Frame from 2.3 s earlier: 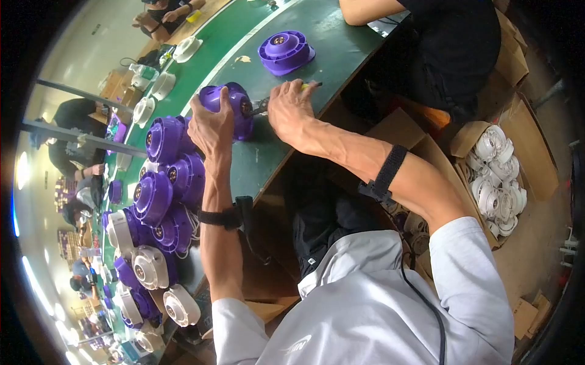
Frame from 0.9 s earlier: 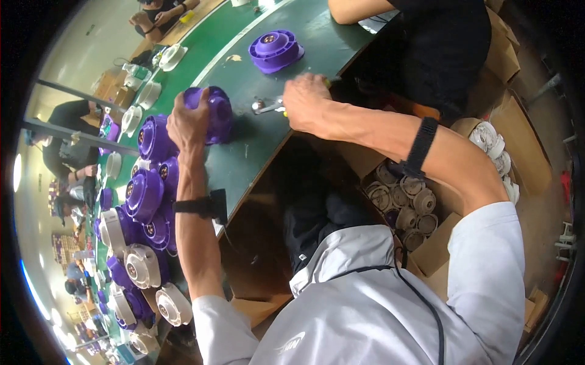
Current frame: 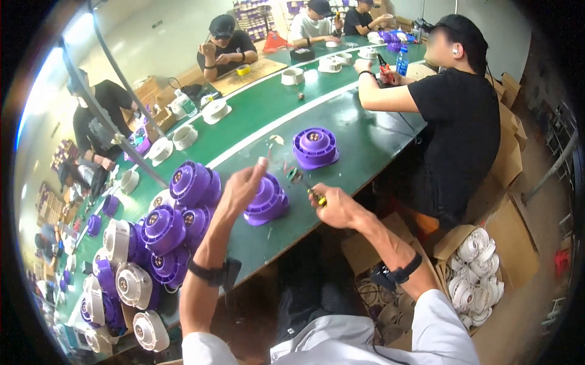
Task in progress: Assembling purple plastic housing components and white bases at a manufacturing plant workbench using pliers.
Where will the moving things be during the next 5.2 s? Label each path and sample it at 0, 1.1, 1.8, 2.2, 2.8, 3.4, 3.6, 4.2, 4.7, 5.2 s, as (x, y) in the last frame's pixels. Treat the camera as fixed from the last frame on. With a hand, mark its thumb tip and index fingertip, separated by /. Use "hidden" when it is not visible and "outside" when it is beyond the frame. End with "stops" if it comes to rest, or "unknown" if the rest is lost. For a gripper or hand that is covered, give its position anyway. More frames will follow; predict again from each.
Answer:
purple plastic housing: (264, 199) (264, 199) (264, 199) (262, 196) (231, 119) (221, 135) (208, 131) (196, 142) stops
purple plastic housing: (315, 148) (315, 148) (315, 148) (315, 148) (315, 148) (315, 148) (315, 148) (315, 148) (279, 157) (253, 178)
yellow and black pliers: (314, 193) (315, 200) (323, 187) (331, 178) (330, 179) (341, 188) (339, 189) (329, 172) (336, 167) (300, 176)
small motor with green circuit board: (294, 175) hidden hidden (224, 117) stops
left hand: (262, 160)/(260, 182) (224, 117)/(228, 124) (248, 115)/(241, 122) (273, 210)/(251, 187) (234, 138)/(220, 120) (221, 140)/(215, 137) (206, 134)/(200, 130) (302, 146)/(290, 155) (261, 155)/(260, 161) (248, 191)/(234, 180)
right hand: (321, 205)/(317, 199) (310, 215)/(313, 197) (312, 201)/(322, 190) (319, 188)/(328, 181) (318, 188)/(330, 184) (325, 195)/(333, 185) (325, 196)/(331, 186) (318, 178)/(332, 161) (327, 173)/(325, 166) (298, 190)/(312, 169)

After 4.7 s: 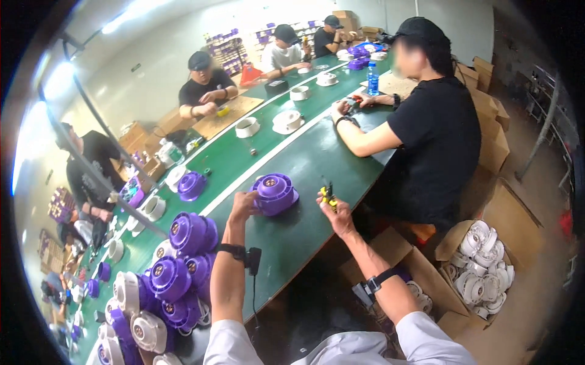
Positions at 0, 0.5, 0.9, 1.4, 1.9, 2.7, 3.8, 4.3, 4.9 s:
purple plastic housing: (274, 194) (252, 218) (258, 219) (261, 218) (264, 217) (267, 222) (274, 226) (262, 232) (266, 232)
yellow and black pliers: (329, 196) (297, 209) (287, 216) (289, 216) (287, 217) (285, 222) stops
left hand: (258, 193)/(258, 198) (250, 229)/(235, 220) (260, 231)/(237, 218) (263, 231)/(238, 219) (261, 204)/(235, 199) (248, 213)/(241, 206) (261, 199)/(232, 192) (261, 204)/(243, 206) (257, 208)/(246, 208)
right hand: (321, 204)/(318, 196) (296, 223)/(307, 201) (291, 231)/(301, 205) (293, 232)/(304, 204) (299, 225)/(302, 212) (293, 232)/(300, 206) (292, 227)/(296, 216) stops

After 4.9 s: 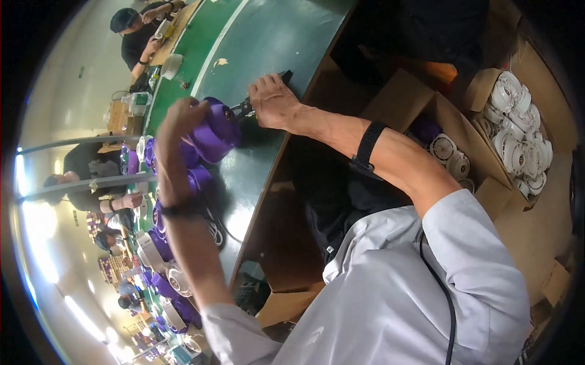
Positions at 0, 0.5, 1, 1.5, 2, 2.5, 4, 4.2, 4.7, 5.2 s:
purple plastic housing: (214, 130) (213, 125) (218, 116) (212, 135) stops
yellow and black pliers: (249, 106) (248, 107) (254, 98) (245, 85) (250, 108) stops
left hand: (205, 107)/(197, 114) (209, 111)/(183, 118) (211, 89)/(196, 99) (185, 116)/(182, 125) (194, 112)/(181, 121) (211, 110)/(189, 118) (218, 129)/(182, 134) (206, 113)/(192, 118) (217, 123)/(185, 127) (212, 110)/(182, 115)
right hand: (256, 108)/(254, 94) (258, 108)/(257, 92) (268, 97)/(269, 87) (258, 94)/(261, 80) (262, 118)/(260, 93) (262, 112)/(261, 98) (265, 116)/(262, 100) (261, 113)/(259, 98) (262, 113)/(260, 99) (264, 111)/(262, 94)

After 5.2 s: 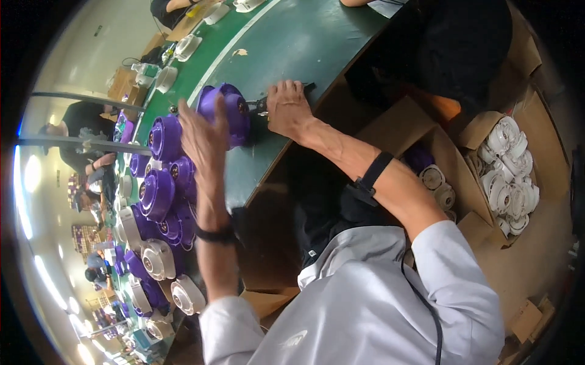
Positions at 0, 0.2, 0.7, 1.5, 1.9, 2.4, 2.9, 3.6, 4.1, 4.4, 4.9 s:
purple plastic housing: (225, 115) (224, 109) (223, 109) (227, 102) (222, 105) (245, 105) (234, 86) (230, 92) (225, 114) (240, 136) (234, 159)
yellow and black pliers: (265, 105) (264, 100) (266, 100) (269, 98) (268, 104) (291, 93) (280, 86) (277, 93) (300, 68) (307, 61) (310, 73)
left hand: (230, 93)/(198, 91) (224, 93)/(201, 91) (230, 105)/(193, 105) (232, 94)/(213, 83) (232, 85)/(195, 79) (240, 79)/(237, 78) (239, 76)/(216, 66) (232, 81)/(206, 71) (199, 105)/(197, 105) (192, 136)/(211, 126) (191, 158)/(206, 145)
right hand: (276, 108)/(278, 91) (275, 107)/(276, 91) (274, 106)/(276, 91) (278, 106)/(280, 90) (273, 110)/(274, 103) (299, 101)/(296, 84) (291, 93)/(292, 78) (284, 99)/(288, 82) (306, 75)/(314, 69) (305, 70)/(318, 58) (300, 85)/(313, 58)

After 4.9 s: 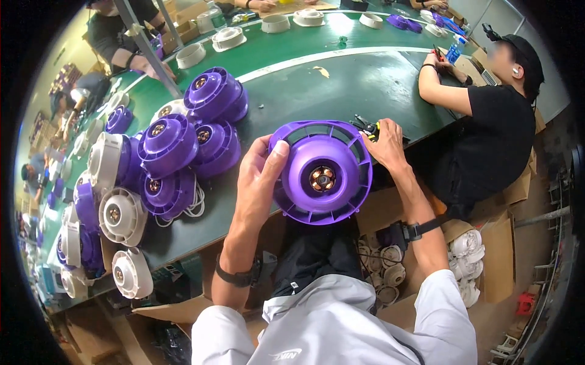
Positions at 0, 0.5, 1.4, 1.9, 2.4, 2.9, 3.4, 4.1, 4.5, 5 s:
purple plastic housing: (320, 172) (291, 138) (295, 115) (295, 113) (305, 111) (316, 112) (313, 114) (320, 112) (307, 112) (314, 120)
yellow and black pliers: (370, 130) (373, 146) (397, 115) (375, 109) (347, 129) (343, 128) (340, 129) (337, 132) (330, 130) (330, 131)
left hand: (282, 141)/(286, 136) (279, 111)/(263, 121) (291, 92)/(271, 93) (298, 90)/(269, 85) (325, 90)/(296, 83) (337, 91)/(308, 88) (344, 86)/(305, 74) (332, 111)/(303, 96) (316, 116)/(280, 97) (329, 127)/(293, 105)
right hand: (359, 135)/(378, 120) (387, 164)/(381, 130) (393, 114)/(398, 113) (379, 120)/(379, 120) (347, 142)/(363, 118) (346, 139)/(362, 118) (347, 137)/(354, 125) (341, 141)/(349, 127) (335, 142)/(352, 120) (336, 137)/(344, 127)

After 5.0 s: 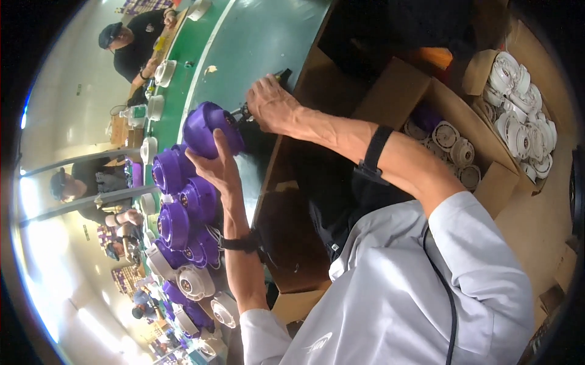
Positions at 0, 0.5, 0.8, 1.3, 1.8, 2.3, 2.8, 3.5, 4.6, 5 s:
purple plastic housing: (213, 131) (208, 131) (209, 131) (209, 133) (199, 141) (208, 135) (208, 135) (206, 134) (211, 148) (208, 144)
yellow and black pliers: (249, 109) (243, 109) (242, 114) (239, 113) (254, 96) (245, 113) (243, 113) (246, 114) (246, 118) (252, 119)
left hand: (219, 128)/(196, 137) (205, 88)/(199, 114) (222, 128)/(185, 138) (198, 104)/(178, 113) (187, 123)/(168, 139) (199, 124)/(183, 136) (203, 125)/(182, 141) (206, 121)/(184, 133) (204, 114)/(204, 113) (220, 137)/(182, 150)
right hand: (256, 108)/(256, 93) (251, 107)/(253, 97) (251, 110)/(251, 98) (250, 107)/(251, 95) (270, 97)/(268, 83) (259, 108)/(257, 87) (253, 113)/(251, 91) (257, 109)/(246, 88) (254, 114)/(255, 104) (263, 115)/(256, 104)

